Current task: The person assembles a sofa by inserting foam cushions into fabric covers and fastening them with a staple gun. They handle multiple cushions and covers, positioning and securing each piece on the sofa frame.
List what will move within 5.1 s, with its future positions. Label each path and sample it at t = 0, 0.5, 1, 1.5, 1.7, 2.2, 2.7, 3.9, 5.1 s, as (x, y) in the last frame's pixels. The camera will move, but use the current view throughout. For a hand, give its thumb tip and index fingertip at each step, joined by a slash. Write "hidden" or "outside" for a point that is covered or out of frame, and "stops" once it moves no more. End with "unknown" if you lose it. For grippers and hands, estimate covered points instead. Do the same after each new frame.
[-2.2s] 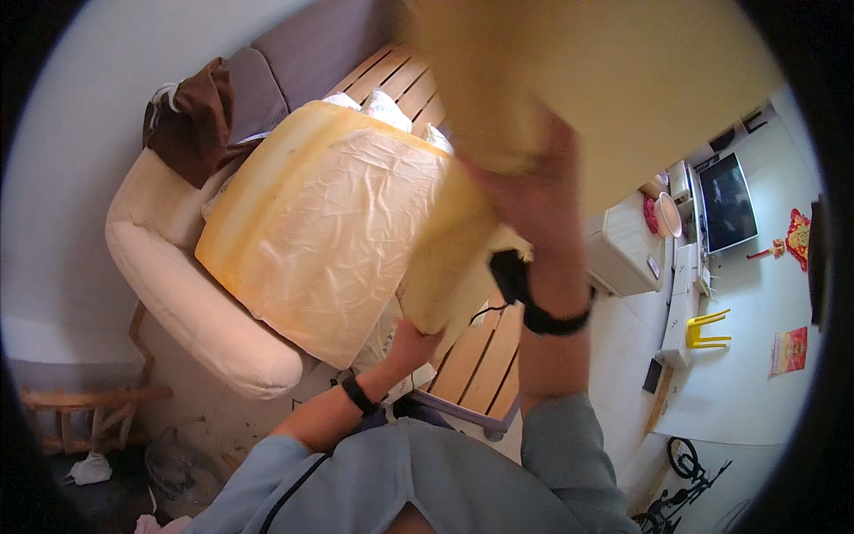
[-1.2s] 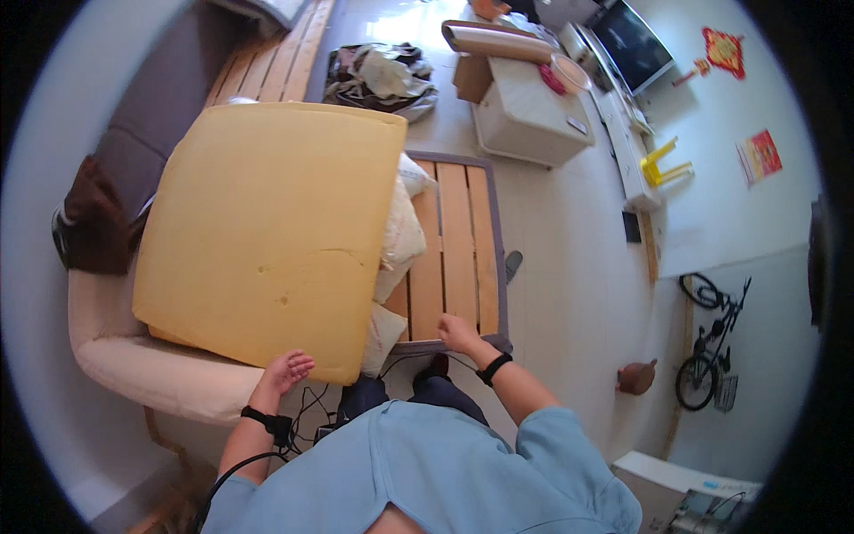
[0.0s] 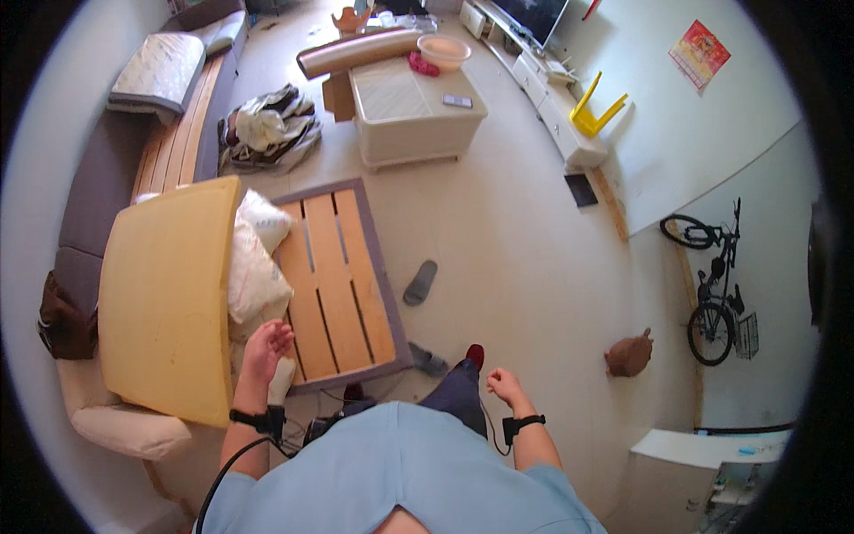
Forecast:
left hand: (270, 326)/(278, 322) (398, 285)/(402, 282) (427, 220)/(424, 218) (386, 220)/(381, 222) (386, 259)/(382, 264) (483, 321)/(486, 323) (395, 235)/(399, 236) (291, 154)/(296, 153) (223, 196)/(228, 192)
right hand: (489, 379)/(488, 378) (550, 296)/(550, 296) (542, 250)/(541, 251) (518, 209)/(517, 212) (504, 170)/(503, 173) (445, 141)/(444, 144) (359, 116)/(358, 120) (265, 110)/(266, 112) (159, 119)/(159, 122)

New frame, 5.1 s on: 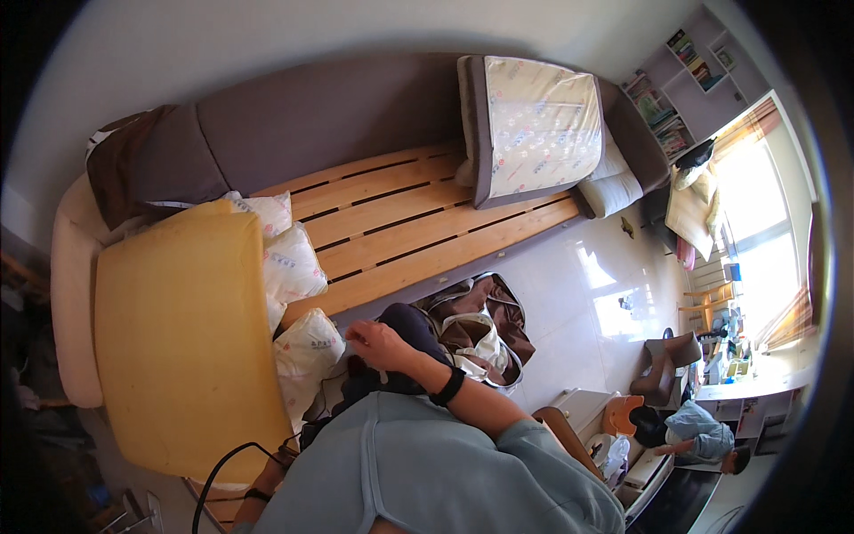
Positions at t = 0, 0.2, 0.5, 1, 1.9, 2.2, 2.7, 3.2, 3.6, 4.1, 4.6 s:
left hand: (287, 450)/(295, 452) (283, 445)/(291, 447) (289, 442)/(292, 444) (286, 439)/(288, 441) (294, 243)/(293, 246) (281, 220)/(280, 225) (261, 163)/(259, 170) (300, 96)/(297, 103) (267, 92)/(252, 94) (225, 110)/(202, 125) (142, 164)/(118, 175)
right hand: (355, 342)/(354, 338) (330, 337)/(330, 332) (337, 336)/(337, 332) (331, 307)/(328, 301) (410, 125)/(408, 128) (406, 126)/(406, 130) (416, 98)/(416, 103) (442, 83)/(442, 87) (392, 70)/(393, 73) (348, 53)/(348, 58) (335, 52)/(340, 55)

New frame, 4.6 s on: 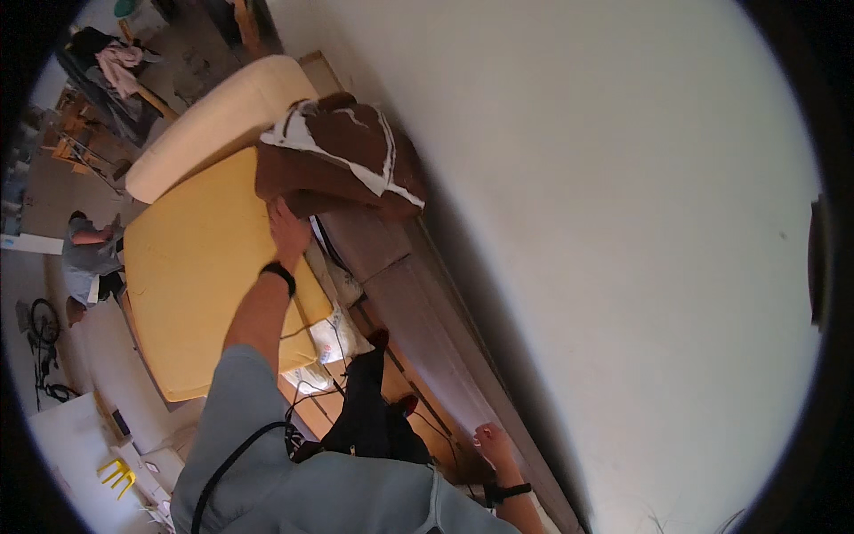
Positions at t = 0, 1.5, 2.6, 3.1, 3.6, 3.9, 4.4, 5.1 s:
brown fabric sofa cover: (336, 158) (471, 377) (469, 400) (467, 374) (436, 363) (446, 353) (433, 366) (450, 358)
left hand: (311, 223)/(285, 197) (549, 502)/(540, 496) (432, 421)/(438, 414) (464, 409)/(469, 402) (405, 349)/(399, 347) (414, 361)/(420, 369) (376, 354)/(386, 355) (408, 359)/(403, 357)
right hand: (480, 434)/(479, 436) (529, 478)/(525, 448) (514, 495)/(529, 477) (469, 434)/(491, 409) (467, 390)/(466, 385) (470, 395)/(466, 391) (462, 428)/(464, 417) (501, 420)/(506, 405)

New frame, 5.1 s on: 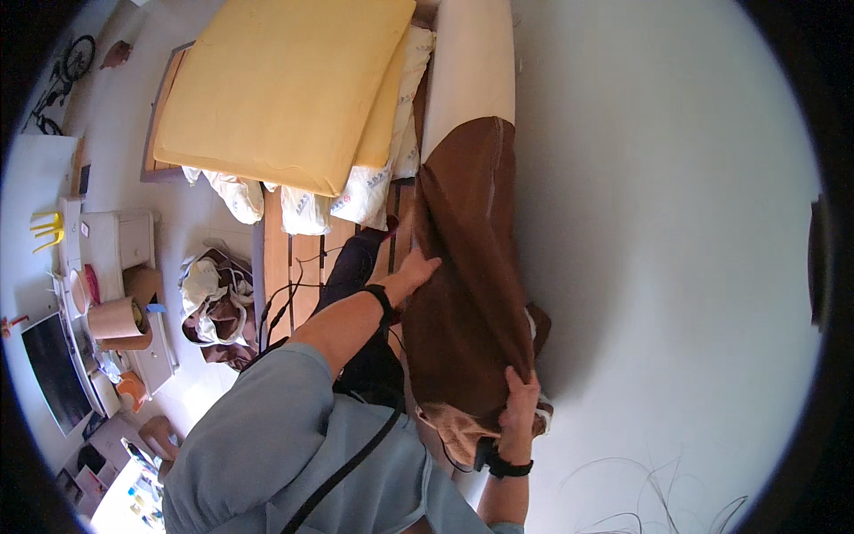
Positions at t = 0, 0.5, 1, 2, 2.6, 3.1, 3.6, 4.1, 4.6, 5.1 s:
brown fabric sofa cover: (470, 287) (473, 254) (473, 212) (479, 216) (475, 189) (477, 193) (471, 205) (464, 194) (462, 228) (474, 213)
left hand: (435, 259)/(427, 256) (451, 278)/(453, 266) (413, 180)/(415, 175) (409, 194)/(416, 202) (445, 178)/(431, 168) (446, 177)/(430, 183) (428, 194)/(433, 203) (429, 202)/(432, 207) (410, 200)/(412, 211) (453, 163)/(455, 146)
right hand: (509, 369)/(516, 359) (490, 239)/(512, 210) (475, 197)/(486, 177) (479, 201)/(490, 185) (485, 197)/(496, 178) (487, 199)/(496, 176) (486, 198)/(496, 180) (498, 140)/(508, 121) (502, 170)/(508, 183) (492, 179)/(497, 185)

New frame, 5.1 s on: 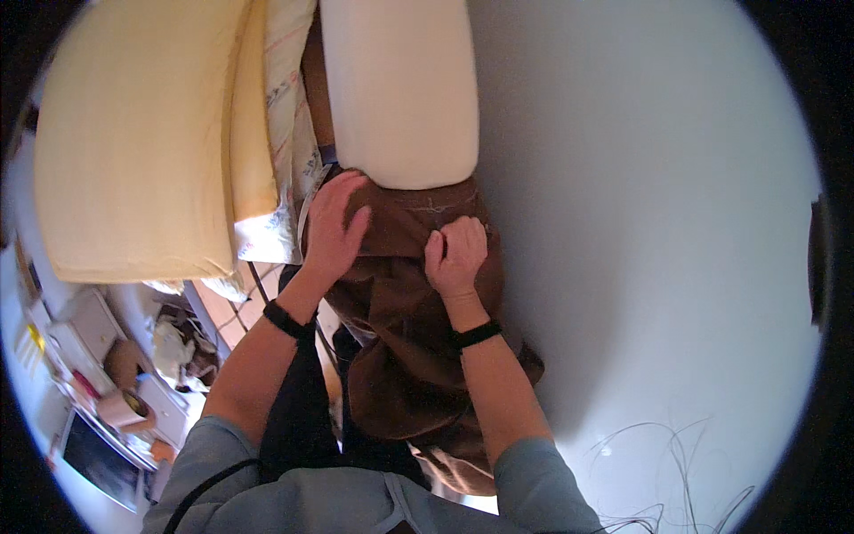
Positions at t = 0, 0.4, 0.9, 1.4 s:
brown fabric sofa cover: (414, 307) (464, 321) (477, 317) (471, 304)
left hand: (364, 212)/(358, 181) (456, 179)/(474, 162) (450, 182)/(462, 179) (454, 182)/(468, 177)

